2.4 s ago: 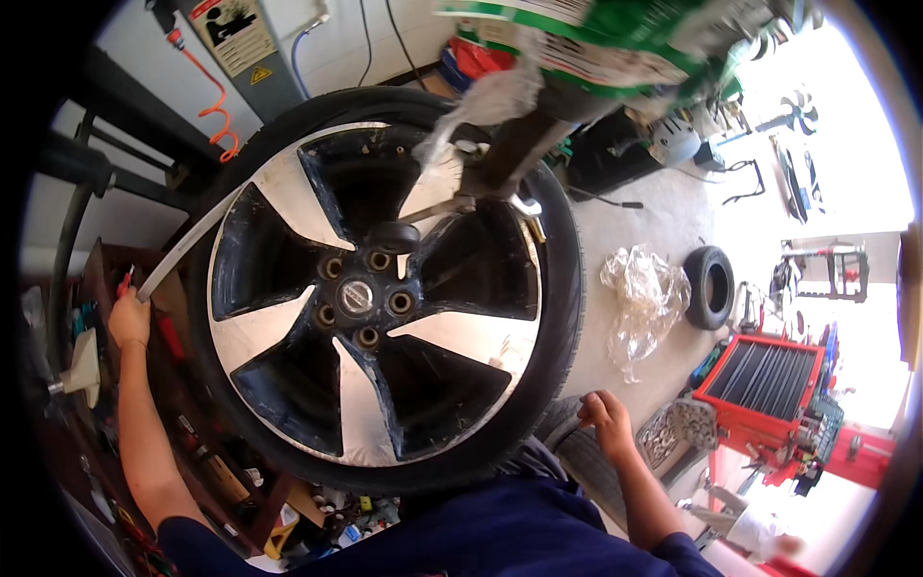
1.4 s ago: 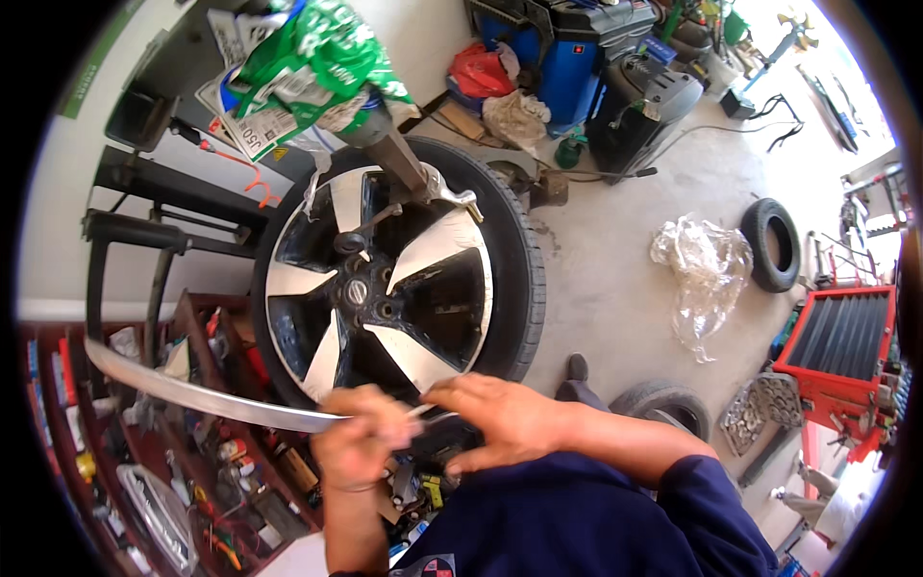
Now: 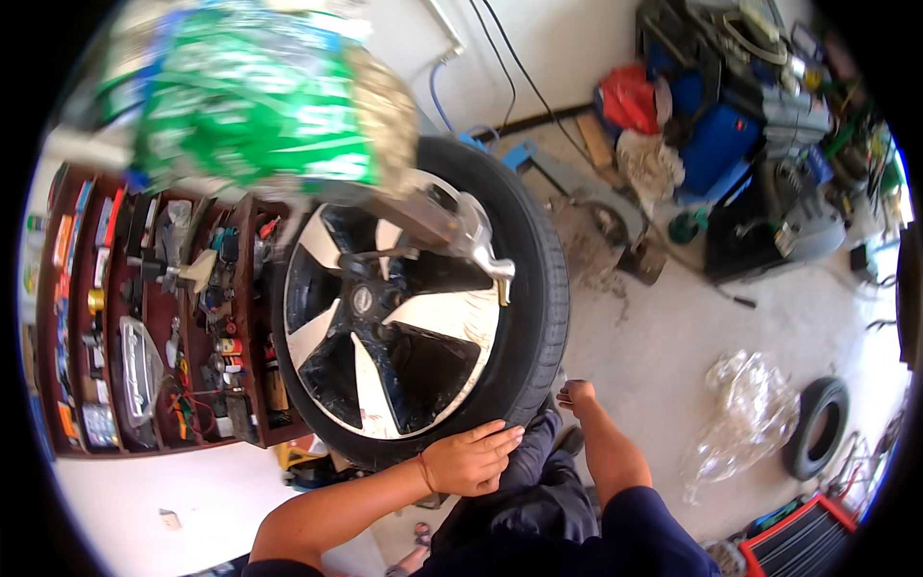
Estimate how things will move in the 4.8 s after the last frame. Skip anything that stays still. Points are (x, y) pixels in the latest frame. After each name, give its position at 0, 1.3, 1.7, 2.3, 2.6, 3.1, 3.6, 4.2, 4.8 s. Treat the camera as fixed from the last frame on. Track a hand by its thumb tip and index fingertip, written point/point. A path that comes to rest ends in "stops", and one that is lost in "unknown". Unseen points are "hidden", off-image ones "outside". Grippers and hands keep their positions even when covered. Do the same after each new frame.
grey tire changer swing arm with mounting head: (216, 123) hidden hidden outside stops
black and orange digital tire inflator with hose: (268, 44) (268, 44) (268, 44) (268, 44) (270, 49) (237, 80) outside outside (401, 22)

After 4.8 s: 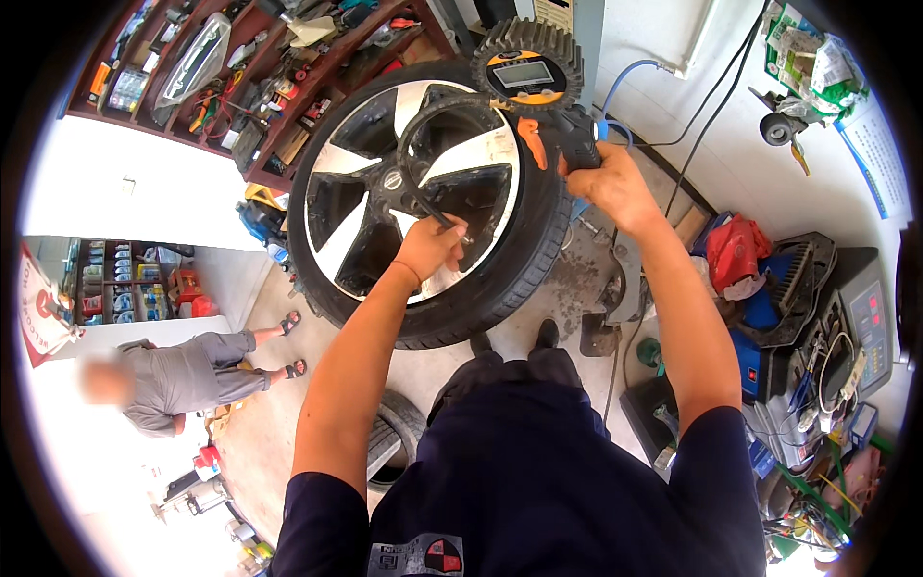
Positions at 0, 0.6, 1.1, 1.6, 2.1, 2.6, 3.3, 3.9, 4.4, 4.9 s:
black and orange digital tire inflator with hose: (541, 98) (471, 197) (527, 113) (579, 119) (631, 201) (623, 209) (622, 211) (615, 213) stops
left hand: (463, 228)/(467, 229) (467, 253)/(448, 268) (513, 215)/(511, 207) (523, 357)/(529, 346) (340, 337)/(351, 335) (343, 321)/(358, 322) stops
right hand: (576, 183)/(570, 173) (543, 211)/(511, 186) (558, 203)/(559, 194) (570, 206)/(561, 188) (613, 227)/(618, 218) (608, 237)/(615, 222) (602, 240)/(607, 231) stops

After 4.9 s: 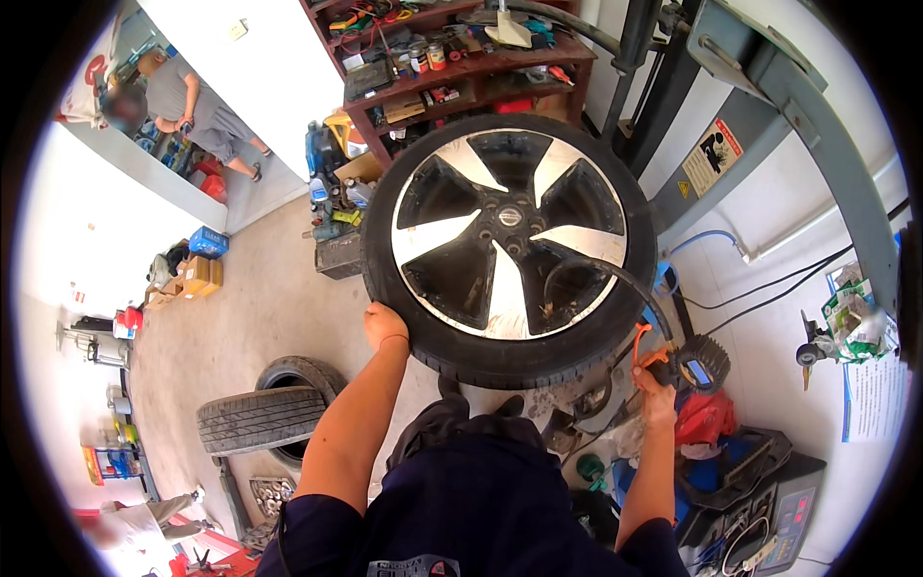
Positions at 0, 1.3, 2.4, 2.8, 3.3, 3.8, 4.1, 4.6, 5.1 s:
black and orange digital tire inflator with hose: (689, 366) (661, 353) (653, 351) stops
left hand: (368, 304)/(377, 311) (391, 293)/(384, 285) (521, 374)/(526, 367) (524, 375)/(526, 369) (525, 376)/(529, 369) (523, 374)/(527, 368) (531, 326)/(522, 312) (538, 288)/(528, 281) (539, 289)/(530, 283)
right hand: (636, 371)/(645, 363) (613, 358)/(623, 351) (608, 361)/(617, 345) (610, 362)/(619, 347) (608, 363)/(619, 348) (602, 359)/(612, 340) (604, 360)/(614, 341) stops

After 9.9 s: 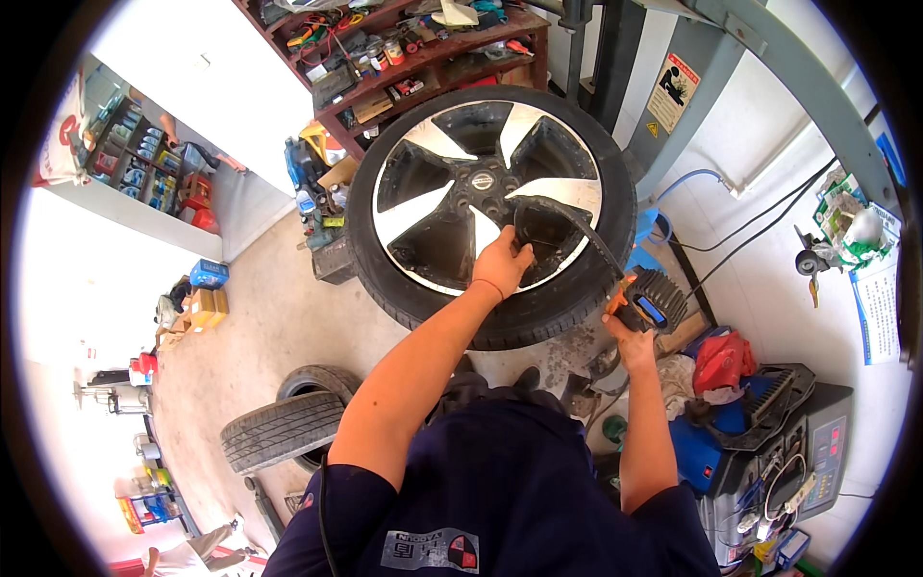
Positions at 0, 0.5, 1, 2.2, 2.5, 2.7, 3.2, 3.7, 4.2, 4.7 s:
left hand: (531, 249)/(517, 247) (530, 248)/(516, 247) (530, 249)/(516, 247) (529, 248)/(515, 246) (529, 248)/(515, 246) (529, 249)/(515, 246) (530, 248)/(515, 246) (418, 182)/(421, 130) (361, 237)/(382, 152) (311, 233)/(337, 153)

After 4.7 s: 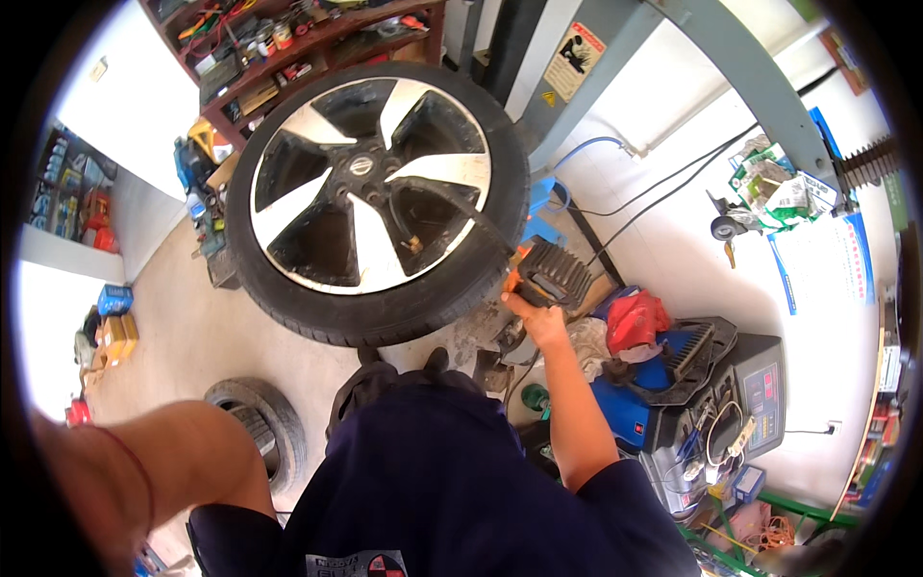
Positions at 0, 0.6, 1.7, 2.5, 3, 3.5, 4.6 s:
black and orange digital tire inflator with hose: (548, 277) (545, 275) (556, 267) (558, 277) stops
left hand: (109, 312)/(111, 202) (58, 261)/(78, 170) unknown

